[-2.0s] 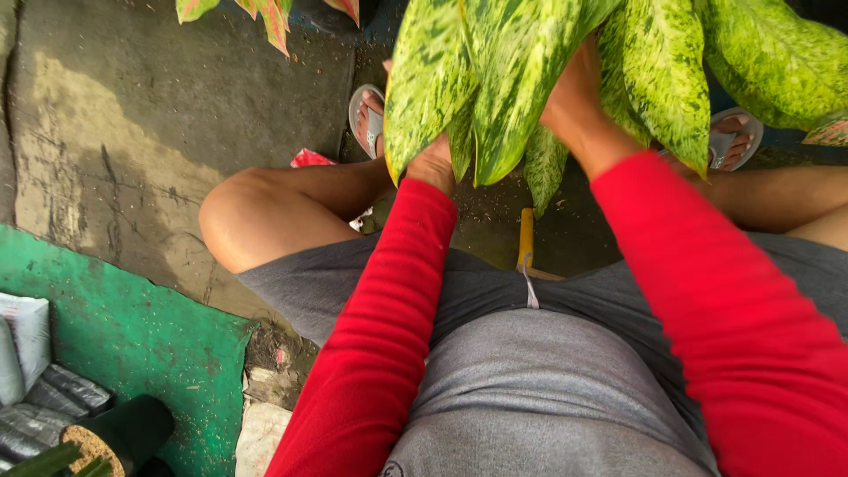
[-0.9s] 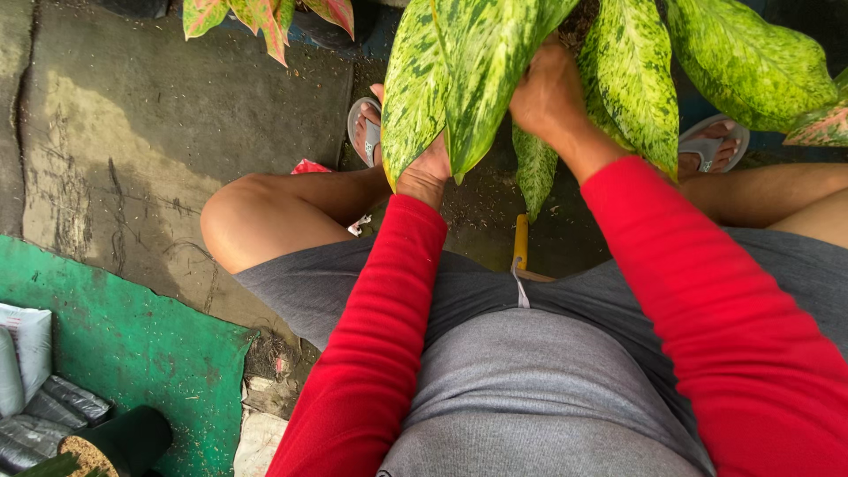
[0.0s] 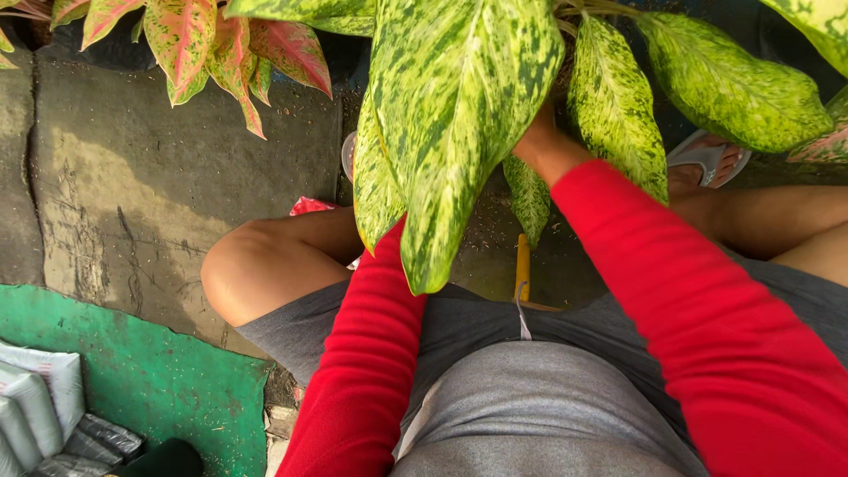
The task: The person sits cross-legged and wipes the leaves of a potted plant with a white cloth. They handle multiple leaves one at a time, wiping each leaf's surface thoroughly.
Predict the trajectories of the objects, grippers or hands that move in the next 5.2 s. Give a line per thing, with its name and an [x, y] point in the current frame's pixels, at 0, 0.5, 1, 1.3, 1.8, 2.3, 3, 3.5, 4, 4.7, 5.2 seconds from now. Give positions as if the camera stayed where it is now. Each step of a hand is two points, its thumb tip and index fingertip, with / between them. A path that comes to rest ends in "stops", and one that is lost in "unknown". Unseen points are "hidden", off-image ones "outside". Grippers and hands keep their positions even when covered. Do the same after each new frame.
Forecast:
small white cloth: hidden [505, 246] [574, 325] [582, 304] [560, 311] [536, 245] hidden hidden hidden [533, 70] [530, 87]
potted plant with green-yellow speckled leaves: [543, 73] [523, 72] [525, 68] [521, 83] [525, 58] [516, 104] stops
left hand: [375, 117]/[430, 99] [366, 81]/[412, 62] [518, 75]/[519, 72] [520, 102]/[510, 94] [515, 160]/[510, 150] [456, 160]/[469, 157] [433, 84]/[493, 74] [405, 85]/[432, 51] [395, 83]/[468, 58] [389, 86]/[470, 64] [409, 93]/[493, 89]
right hand: [474, 83]/[465, 75] [533, 245]/[505, 243] [601, 329]/[570, 329] [607, 307]/[579, 306] [583, 311]/[558, 315] [549, 247]/[528, 240] [568, 53]/[557, 48] [545, 52]/[529, 51] [515, 66]/[509, 72] [559, 73]/[541, 71] [547, 81]/[530, 78]

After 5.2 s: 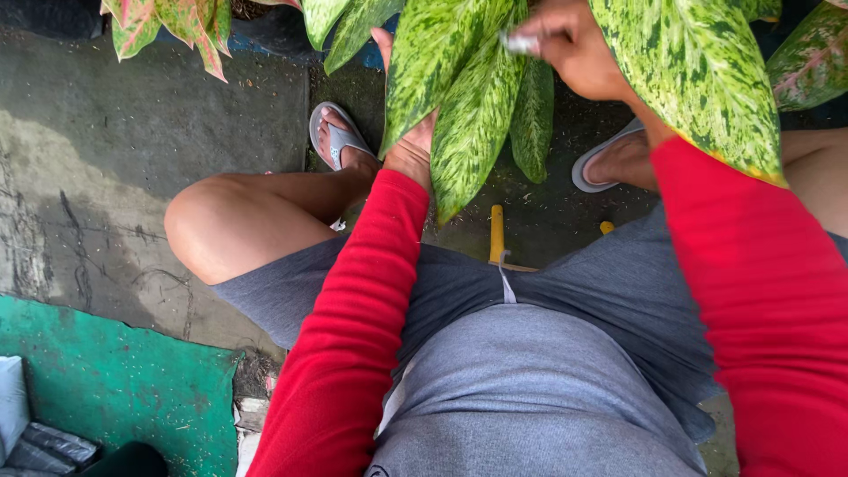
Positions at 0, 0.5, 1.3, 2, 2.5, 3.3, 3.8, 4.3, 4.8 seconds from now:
small white cloth: [519, 44] [497, 87] [510, 38] [486, 98] [513, 8] [521, 8] [505, 17] [461, 145] [440, 196]
left hand: [394, 45]/[483, 43] [366, 47]/[452, 20] [353, 69]/[439, 35] [343, 91]/[429, 64] [350, 87]/[410, 50] [375, 64]/[453, 33] [367, 60]/[449, 25] [360, 76]/[444, 39] [349, 105]/[457, 72]
right hand: [537, 37]/[520, 35] [525, 98]/[501, 98] [516, 38]/[494, 21] [501, 106]/[479, 84] [531, 12]/outside [536, 7]/[521, 4] [515, 12]/[489, 9] [479, 142]/[453, 138] [466, 191]/[441, 185]

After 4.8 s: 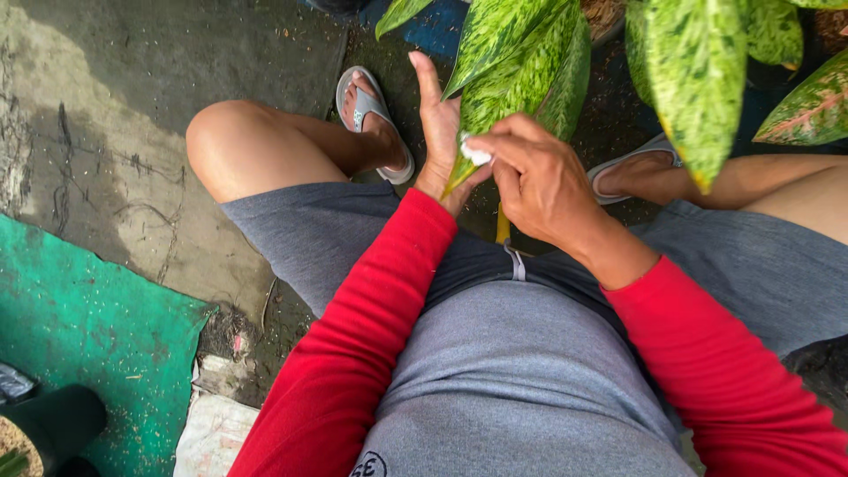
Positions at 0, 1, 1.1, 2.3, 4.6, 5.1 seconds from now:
small white cloth: [474, 151] [527, 64] [499, 89] [538, 43] [511, 85] [546, 33]
left hand: [406, 50]/[511, 47] [405, 63]/[518, 60] [400, 58]/[515, 60] [415, 63]/[520, 65] [433, 24]/[502, 5] [426, 24]/[503, 8]
right hand: [500, 151]/[478, 140] [542, 72]/[525, 59] [521, 103]/[504, 90] [544, 50]/[530, 35] [548, 76]/[533, 75] [562, 44]/[553, 47]

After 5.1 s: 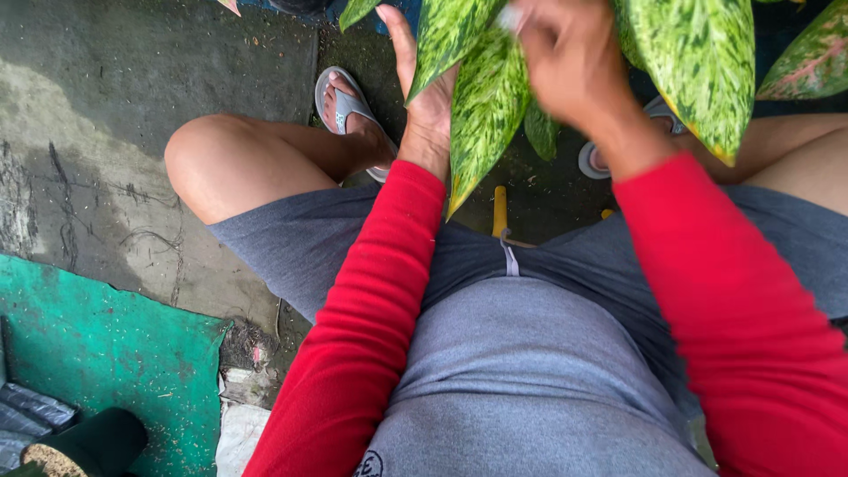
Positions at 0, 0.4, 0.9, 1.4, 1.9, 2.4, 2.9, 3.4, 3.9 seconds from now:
small white cloth: [509, 17] [445, 146] [467, 118] [485, 94] [507, 67] [458, 130] [451, 183] [461, 134] [496, 184]
left hand: [382, 23]/outside [382, 17]/outside [416, 43]/[488, 24] [392, 29]/outside [373, 54]/[461, 36] [364, 77]/[473, 53] [348, 85]/[444, 43] [344, 101]/[471, 71] [350, 96]/[470, 68]
right hand: [526, 27]/[518, 31] [489, 122]/[465, 117] outside/[568, 5] outside [529, 78]/[506, 60] [482, 138]/[456, 124] [470, 176]/[443, 164] [484, 141]/[464, 126] [507, 197]/[486, 187]

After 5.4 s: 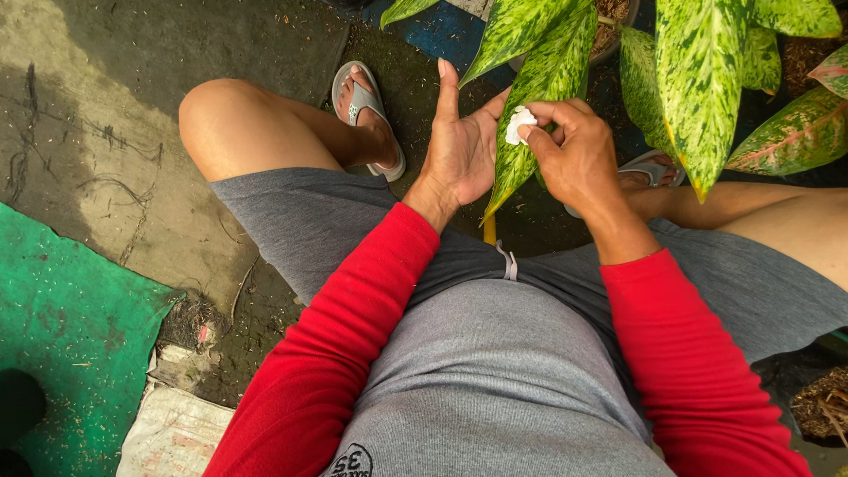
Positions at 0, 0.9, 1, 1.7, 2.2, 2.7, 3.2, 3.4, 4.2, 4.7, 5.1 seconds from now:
small white cloth: [519, 126] [504, 146] [488, 188] [540, 218] [545, 240] [557, 224] [557, 221] [554, 227] [555, 227] [555, 228] [568, 228]
left hand: [436, 68]/[530, 83] [446, 58]/[512, 50] [445, 61]/[515, 55] [477, 182]/[475, 194] [383, 174]/[381, 185] [510, 163]/[479, 151] [504, 144]/[520, 157] [493, 170]/[501, 181] [445, 200]/[469, 213] [425, 153]/[431, 177] [559, 190]/[561, 181]
right hand: [530, 132]/[533, 116] [527, 155]/[514, 149] [509, 205]/[494, 200] [553, 221]/[546, 217] [555, 229]/[554, 229] [567, 216]/[562, 215] [571, 216]/[566, 214] [565, 218]/[562, 217] [568, 219]/[563, 218] [567, 221]/[563, 221] [566, 228]/[563, 224]

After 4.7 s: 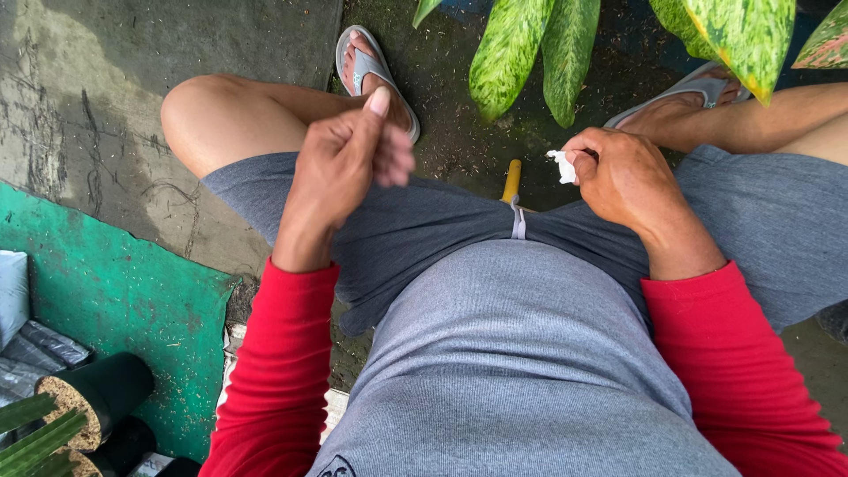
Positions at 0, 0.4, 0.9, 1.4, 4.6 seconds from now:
small white cloth: [563, 166] [579, 164] [576, 172] [572, 176] [536, 2]
left hand: [384, 102]/[403, 129] [562, 121]/[567, 110] [574, 36]/[576, 38] [573, 74]/[566, 61] outside
right hand: [576, 156]/[572, 156] [576, 164]/[574, 160] [577, 171]/[578, 164] [573, 178]/[574, 170] outside

